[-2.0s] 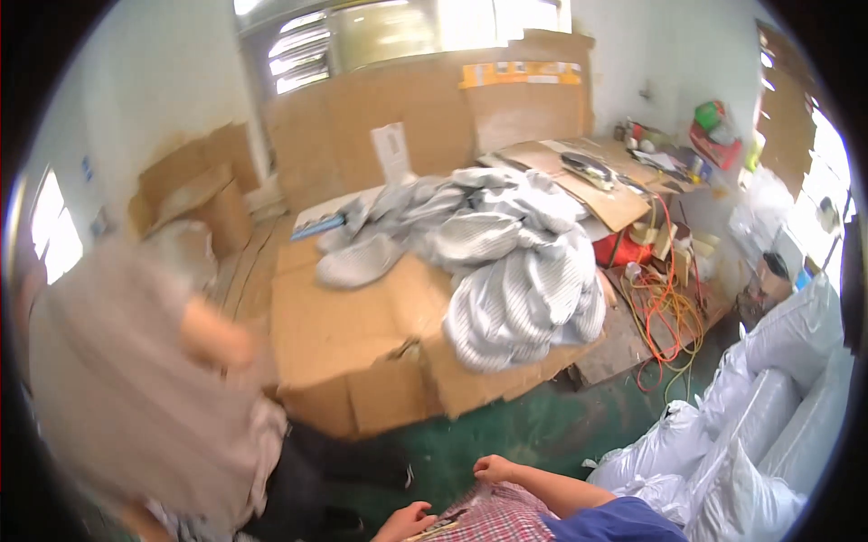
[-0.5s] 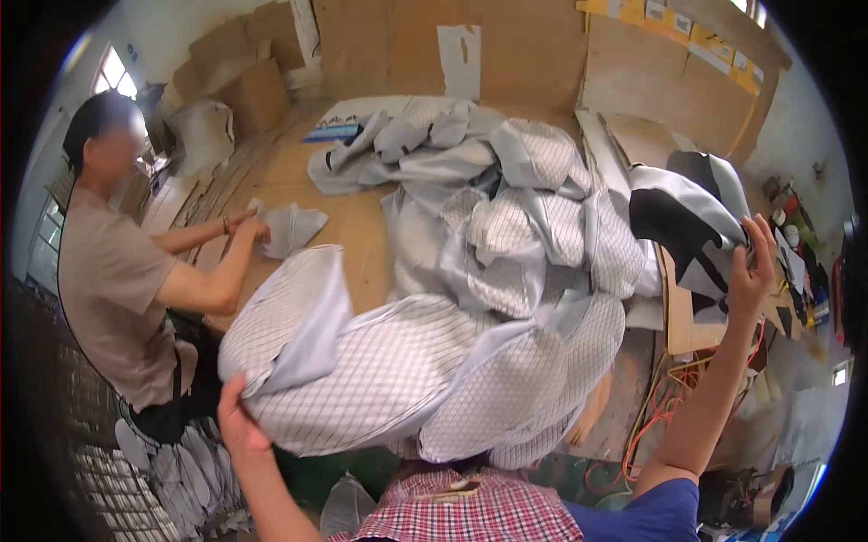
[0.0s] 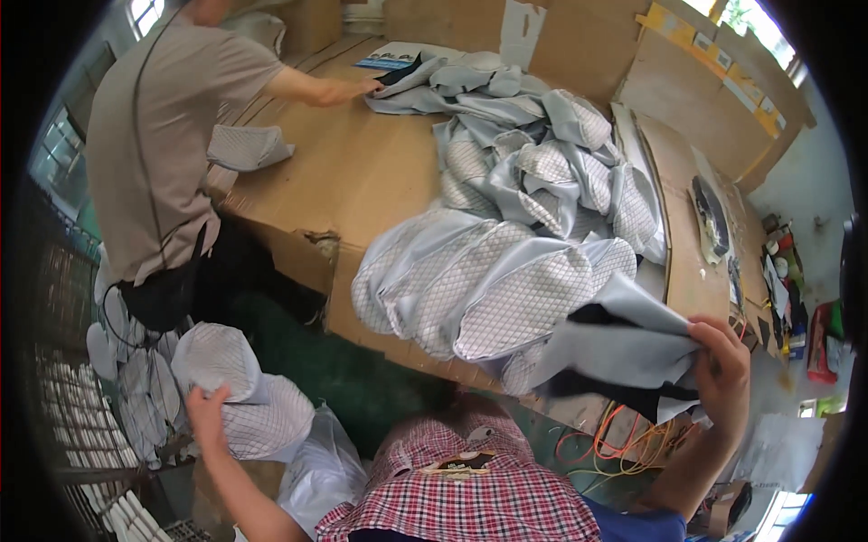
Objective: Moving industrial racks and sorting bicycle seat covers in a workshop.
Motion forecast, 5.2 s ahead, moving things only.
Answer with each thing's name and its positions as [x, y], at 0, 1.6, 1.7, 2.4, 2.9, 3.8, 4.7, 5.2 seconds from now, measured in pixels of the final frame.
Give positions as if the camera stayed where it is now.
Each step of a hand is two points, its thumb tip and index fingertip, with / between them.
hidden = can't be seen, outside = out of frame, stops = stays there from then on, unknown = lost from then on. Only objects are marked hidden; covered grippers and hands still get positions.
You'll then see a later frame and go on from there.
bunch of grey mesh seat covers: [241, 393] [231, 459] [226, 461] [84, 381] [149, 372] hidden hidden hidden
bunch of grey and black seat covers: [624, 352] [257, 390] [244, 386] [97, 375] hidden hidden hidden hidden
bunch of grey mesh seat covers: hidden hidden hidden hidden hidden [469, 268] [396, 249] [274, 288]
bunch of grey and black seat covers: hidden hidden hidden hidden hidden [589, 241] [611, 316] [691, 309]
left hand: [241, 367]/[234, 357] [177, 461]/[176, 457] [170, 457]/[168, 453] [69, 428]/[75, 432] [168, 442]/[171, 441] [425, 284]/[418, 280] [331, 264]/[342, 262] [199, 285]/[213, 275]
right hand: [731, 375]/[725, 347] [277, 331]/[251, 324] [251, 328]/[229, 322] [88, 363]/[81, 346] [282, 370]/[283, 363] [623, 260]/[638, 221] [566, 348]/[587, 325] [718, 333]/[727, 318]

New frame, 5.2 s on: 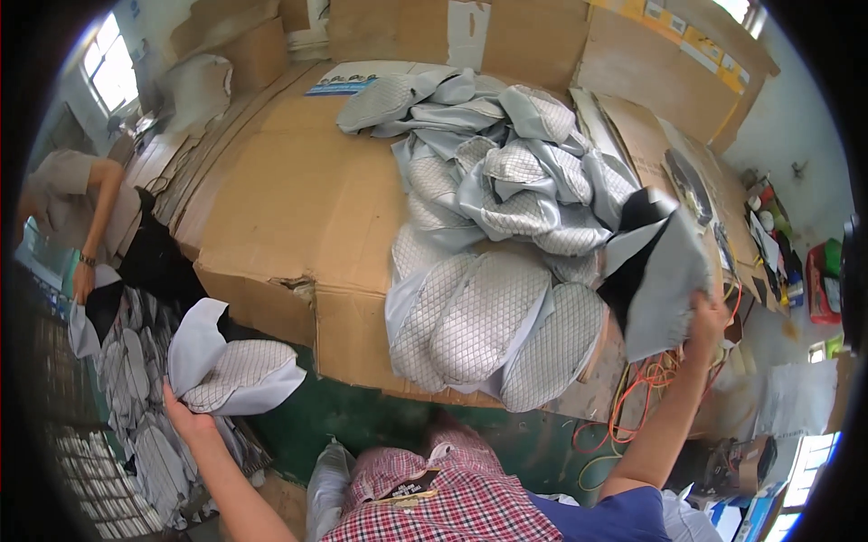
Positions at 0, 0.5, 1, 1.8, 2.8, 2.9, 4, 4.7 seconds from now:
bunch of grey mesh seat covers: [233, 366] [227, 446] [113, 496] hidden hidden hidden hidden hidden
bunch of grey and black seat covers: [658, 278] [289, 467] [86, 478] hidden hidden hidden hidden hidden
bunch of grey mesh seat covers: [427, 322] [427, 322] [427, 322] [427, 322] [352, 317] [356, 314] [324, 291] [261, 416]
bunch of grey mesh seat covers: [495, 318] [495, 318] [495, 318] [495, 318] [576, 347] [557, 367] [567, 328] [583, 281]
left hand: [164, 379]/[174, 366] [185, 431]/[191, 430] unknown

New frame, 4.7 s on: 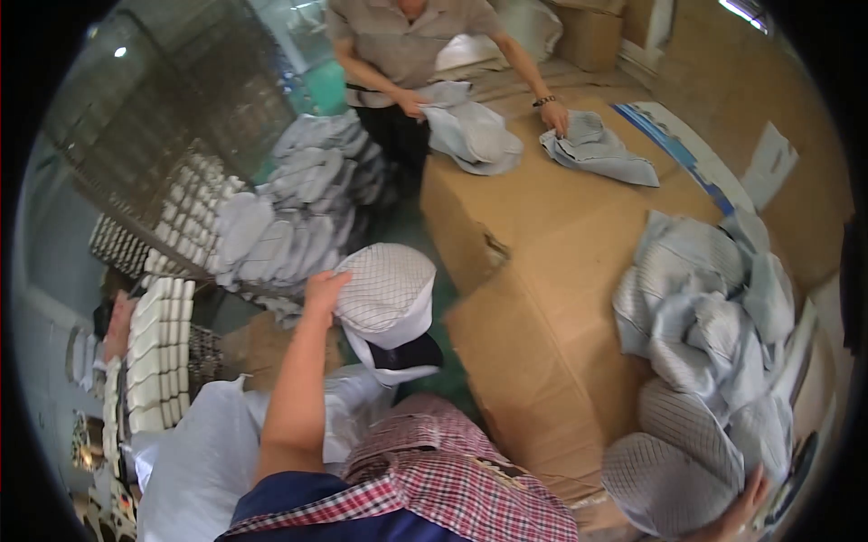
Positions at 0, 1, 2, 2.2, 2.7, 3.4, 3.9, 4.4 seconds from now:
bunch of grey mesh seat covers: [388, 305] [269, 257] hidden hidden hidden hidden hidden hidden
bunch of grey mesh seat covers: [674, 467] [345, 211] hidden hidden hidden hidden hidden hidden
left hand: [352, 277]/[350, 277] [259, 245]/[255, 248] [321, 267]/[321, 267] [368, 257]/[368, 256] [355, 167]/[356, 173] [386, 253]/[391, 249] [521, 343]/[524, 341] [526, 378]/[528, 375]
right hand: [754, 466]/[754, 457] [333, 162]/[339, 165] [480, 277]/[482, 278] [500, 295]/[500, 294] [518, 318]/[518, 316] [488, 390]/[496, 382] [635, 445]/[659, 427] [643, 434]/[654, 427]

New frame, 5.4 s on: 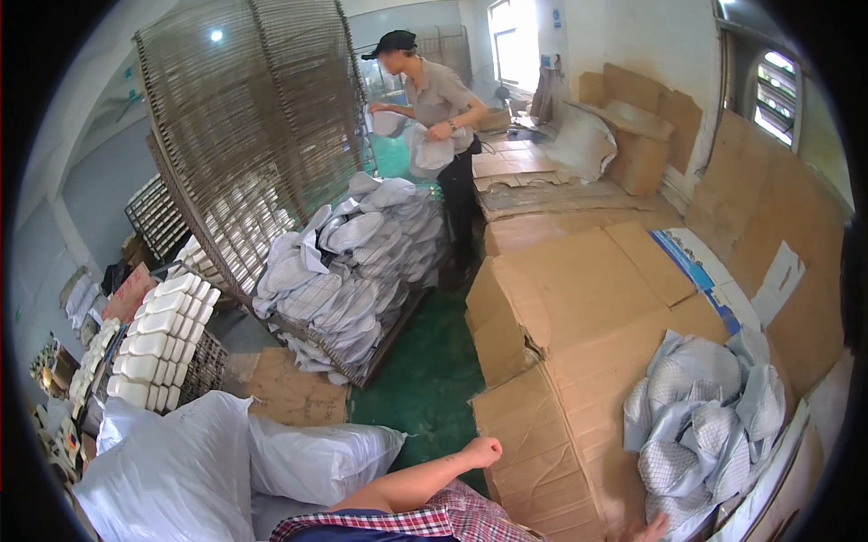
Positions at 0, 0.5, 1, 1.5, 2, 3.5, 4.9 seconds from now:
bunch of grey mesh seat covers: hidden [691, 515] [691, 515] [673, 480] [542, 419] [526, 396] [305, 225]
bunch of grey and black seat covers: hidden [731, 437] [731, 437] [721, 418] [767, 432] [687, 456] [354, 201]
left hand: [498, 454]/[499, 455] [591, 453]/[586, 455] [638, 476]/[633, 480] [618, 501]/[605, 503] [456, 394]/[451, 384] [449, 380]/[445, 374] [291, 221]/[290, 225]
right hand: [640, 511]/[659, 509] [642, 540]/[648, 534] [709, 511]/[739, 496] [702, 447]/[711, 436] [776, 506]/[787, 487] [680, 408]/[678, 404] [384, 196]/[397, 206]

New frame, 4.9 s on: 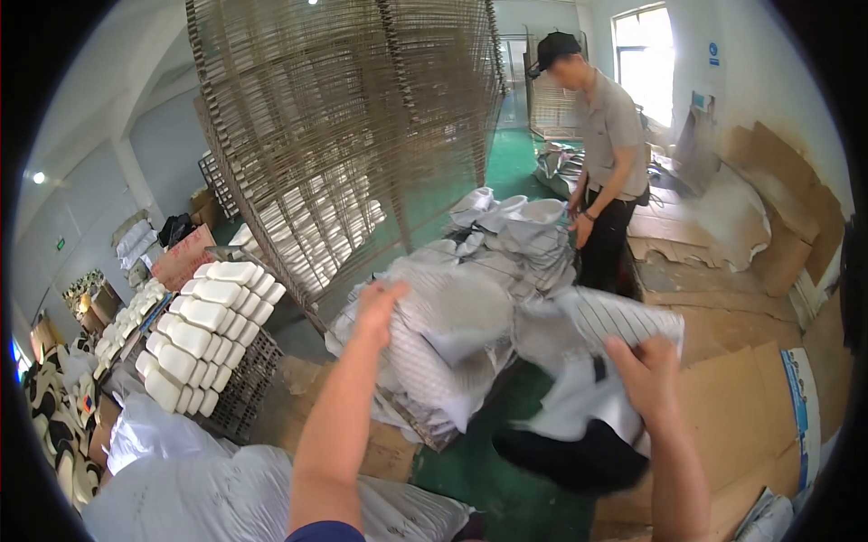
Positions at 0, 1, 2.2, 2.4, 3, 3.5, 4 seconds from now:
bunch of grey mesh seat covers: hidden hidden [738, 498] [710, 494] [681, 506] [604, 513] [491, 429]
bunch of grey and black seat covers: hidden hidden hidden hidden [751, 524] hidden [638, 438]
left hand: [405, 288]/[400, 287] [543, 405]/[539, 399] [726, 463]/[721, 446] [697, 457]/[692, 432] [650, 462]/[645, 458] [560, 477]/[552, 470] [474, 380]/[472, 374]
right hand: [612, 345]/[623, 364] [703, 538]/[703, 534] unknown

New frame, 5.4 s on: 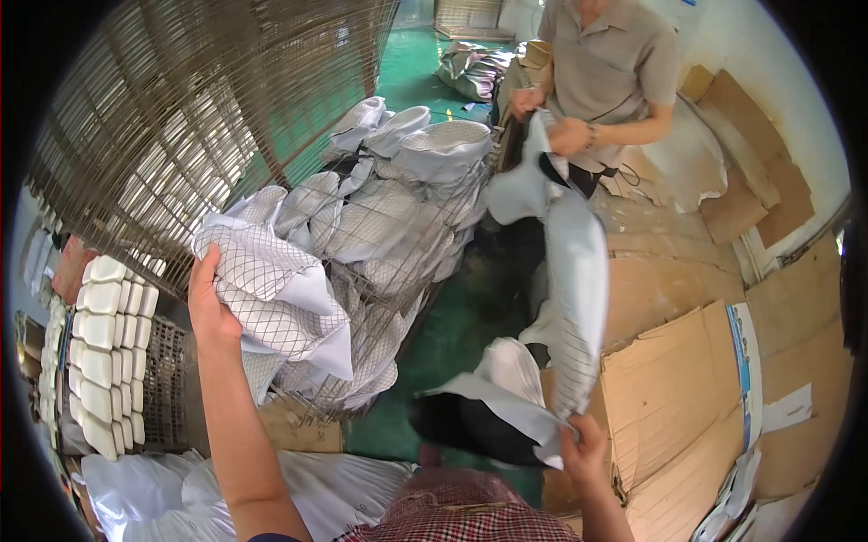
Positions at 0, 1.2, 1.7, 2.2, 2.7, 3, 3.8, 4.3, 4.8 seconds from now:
grey mesh seat cover: hidden hidden outside outside [694, 488] [681, 504] [677, 505] [680, 504] [674, 501]
grey mesh seat cover: [711, 528] [711, 528] [711, 528] [711, 528] [711, 528] [711, 528] [700, 526] [761, 505] [720, 478]
left hand: [212, 247]/[221, 238] [291, 403]/[296, 401] [523, 392]/[528, 393] outside [657, 485]/[653, 470] [626, 527]/[619, 517] [629, 523]/[619, 513] [632, 518]/[625, 506] [624, 522]/[615, 512]
right hand: [564, 425]/[570, 424] [501, 481]/[506, 477] outside outside outside [734, 508]/[744, 504] outside [761, 513]/[767, 508] [725, 505]/[718, 503]

